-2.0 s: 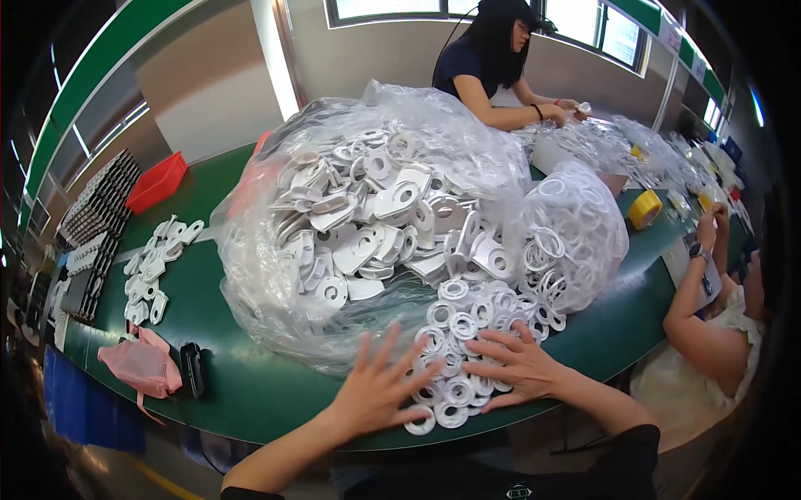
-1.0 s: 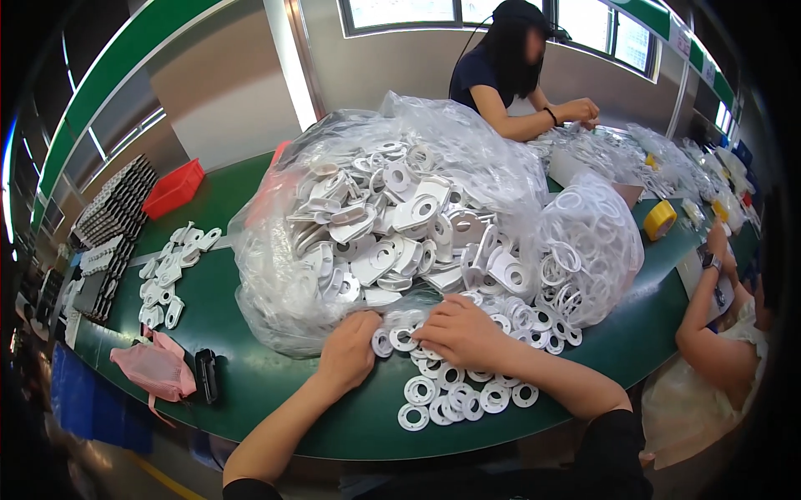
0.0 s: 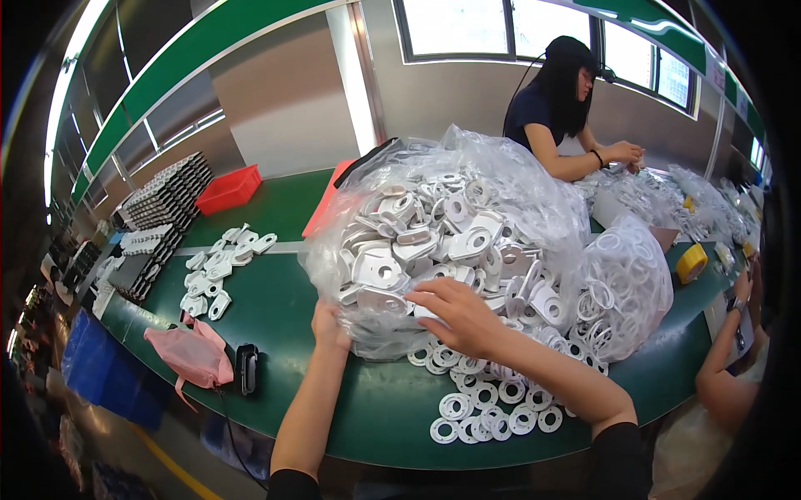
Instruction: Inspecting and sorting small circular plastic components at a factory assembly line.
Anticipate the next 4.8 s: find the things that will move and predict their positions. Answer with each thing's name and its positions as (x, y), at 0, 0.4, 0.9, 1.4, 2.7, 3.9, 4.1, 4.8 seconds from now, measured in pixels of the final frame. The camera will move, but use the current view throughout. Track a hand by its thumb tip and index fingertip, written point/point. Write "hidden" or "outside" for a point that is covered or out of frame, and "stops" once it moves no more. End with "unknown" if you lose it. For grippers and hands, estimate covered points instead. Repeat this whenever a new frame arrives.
white plastic plate with hole: hidden hidden (441, 286) (417, 330) (464, 357) (467, 358) (463, 360) (479, 371)
flat white plastic washer: hidden hidden hidden (464, 355) (466, 344) (470, 345) (468, 346) (481, 352)
thin translucent gasket ring: hidden hidden hidden hidden (608, 296) (474, 345) (473, 346) (483, 352)
left hand: (341, 305)/(336, 282) (363, 294)/(371, 268) (343, 292)/(313, 263) (420, 313)/(437, 300) (462, 353)/(468, 340) (466, 364)/(475, 339) (465, 360)/(472, 341) (477, 368)/(468, 371)
right hand: (425, 322)/(412, 297) (403, 282)/(393, 263) (463, 290)/(449, 274) (478, 363)/(476, 345) (599, 294)/(605, 295) (504, 359)/(487, 344) (503, 359)/(484, 345) (489, 363)/(489, 357)

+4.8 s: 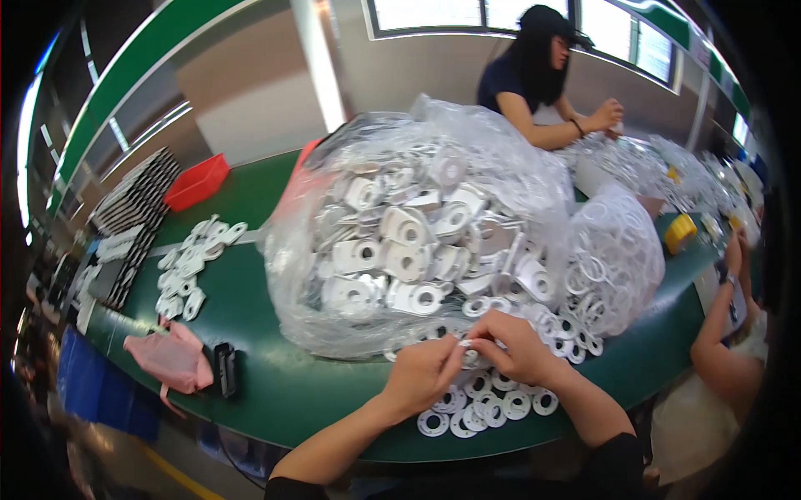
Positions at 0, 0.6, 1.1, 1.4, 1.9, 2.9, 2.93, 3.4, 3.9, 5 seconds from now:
white plastic plate with hole: (467, 355) (484, 347) (474, 368) (461, 340) (456, 343) hidden hidden hidden hidden hidden
white plastic plate with hole: (416, 297) (416, 297) (416, 297) (416, 297) (416, 297) (422, 303) (426, 308) (422, 311) (450, 344) (465, 346)
flat white plastic washer: (467, 335) (480, 340) (471, 365) (461, 329) (458, 335) hidden hidden hidden hidden hidden
flat white plastic washer: hidden hidden hidden hidden hidden (444, 335) (446, 335) (467, 324) (446, 330) (464, 333)
left hand: (464, 352)/(454, 355) (475, 356)/(480, 345) (462, 352)/(453, 358) (472, 357)/(450, 317) (456, 362)/(455, 325) (427, 325)/(426, 316) (428, 326)/(426, 318) (425, 320)/(424, 307) (437, 333)/(451, 325) (465, 361)/(468, 325)
right hand: (476, 346)/(476, 340) (490, 326)/(482, 324) (477, 348)/(475, 345) (479, 325)/(480, 322) (476, 342)/(476, 325) (464, 367)/(461, 346) (465, 364)/(463, 344) (478, 341)/(484, 333) (557, 268)/(554, 257) (482, 325)/(478, 326)

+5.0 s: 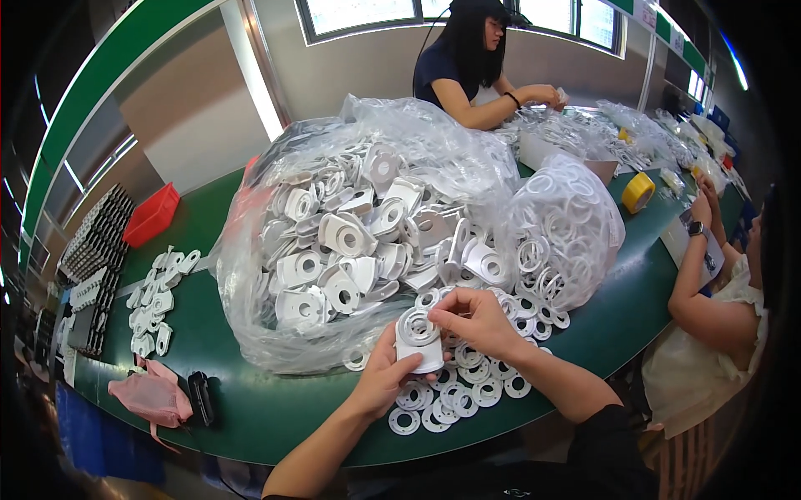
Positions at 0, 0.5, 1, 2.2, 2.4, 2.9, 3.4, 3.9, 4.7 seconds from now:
white plastic plate with hole: (419, 341) (420, 342) (422, 345) (442, 357) (447, 345) (445, 349) (443, 341) (448, 324) hidden
flat white plastic washer: (418, 327) (419, 329) (421, 333) (439, 344) (442, 345) (438, 351) (429, 344) (439, 325) hidden
thin translucent gasket ring: (421, 324) (421, 328) (423, 331) (439, 343) (442, 345) (438, 351) (429, 344) (439, 325) hidden
left hand: (423, 356)/(422, 319) (422, 364)/(422, 321) (423, 346)/(425, 323) (430, 354)/(423, 358) (431, 347)/(431, 344) (429, 344)/(435, 344) (422, 336)/(411, 320) (437, 356)/(422, 311) (194, 265)/(183, 261)
right hand: (434, 317)/(431, 318) (438, 318)/(438, 319) (433, 326)/(438, 325) (440, 348)/(447, 345) (445, 324)/(447, 326) (444, 329)/(438, 331) (438, 329)/(438, 330) (435, 336)/(445, 316) (450, 307)/(442, 290)

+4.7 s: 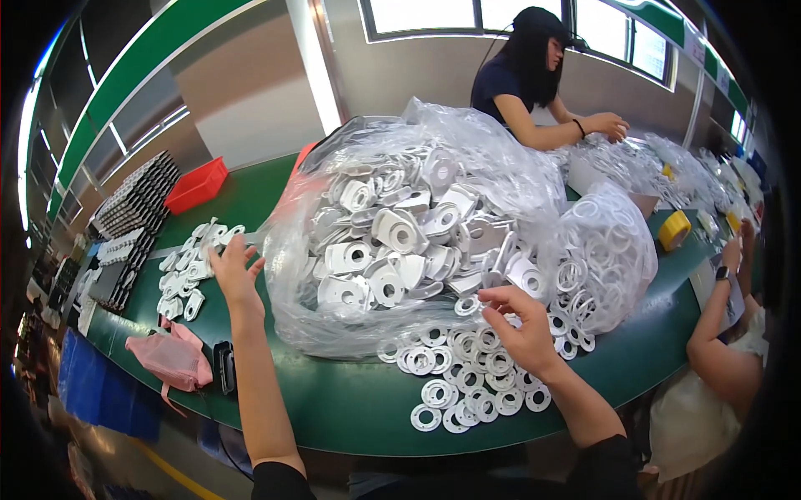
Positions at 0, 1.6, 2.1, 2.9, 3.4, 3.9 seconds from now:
white plastic plate with hole: (387, 286) (466, 314) (464, 318) (454, 330) (459, 340) (457, 342)
flat white plastic washer: hidden (460, 303) (458, 309) (452, 318) (460, 329) (458, 331)
thin translucent gasket ring: hidden hidden hidden (526, 273) (463, 328) (461, 330)
left hand: (244, 237)/(231, 233) (458, 302)/(466, 297) (459, 305)/(467, 299) (461, 340)/(461, 315) (458, 358)/(466, 326) (451, 352)/(464, 321)

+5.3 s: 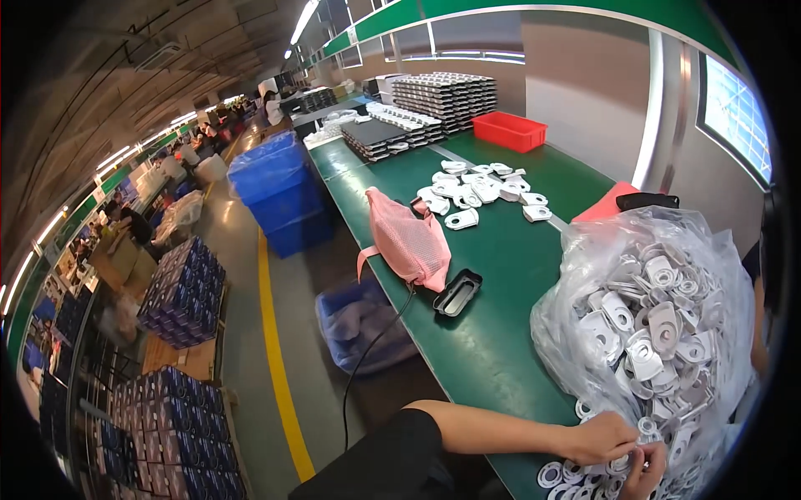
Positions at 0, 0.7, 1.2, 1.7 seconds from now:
white plastic plate with hole: (632, 452) (637, 462) (622, 463) (645, 441)
left hand: (630, 447)/(623, 442) (643, 442)/(642, 437) (638, 443)/(634, 431) (628, 461)/(652, 421)
right hand: (641, 450)/(638, 452) (653, 448)/(652, 438) (643, 444)/(634, 441) (658, 445)/(653, 443)

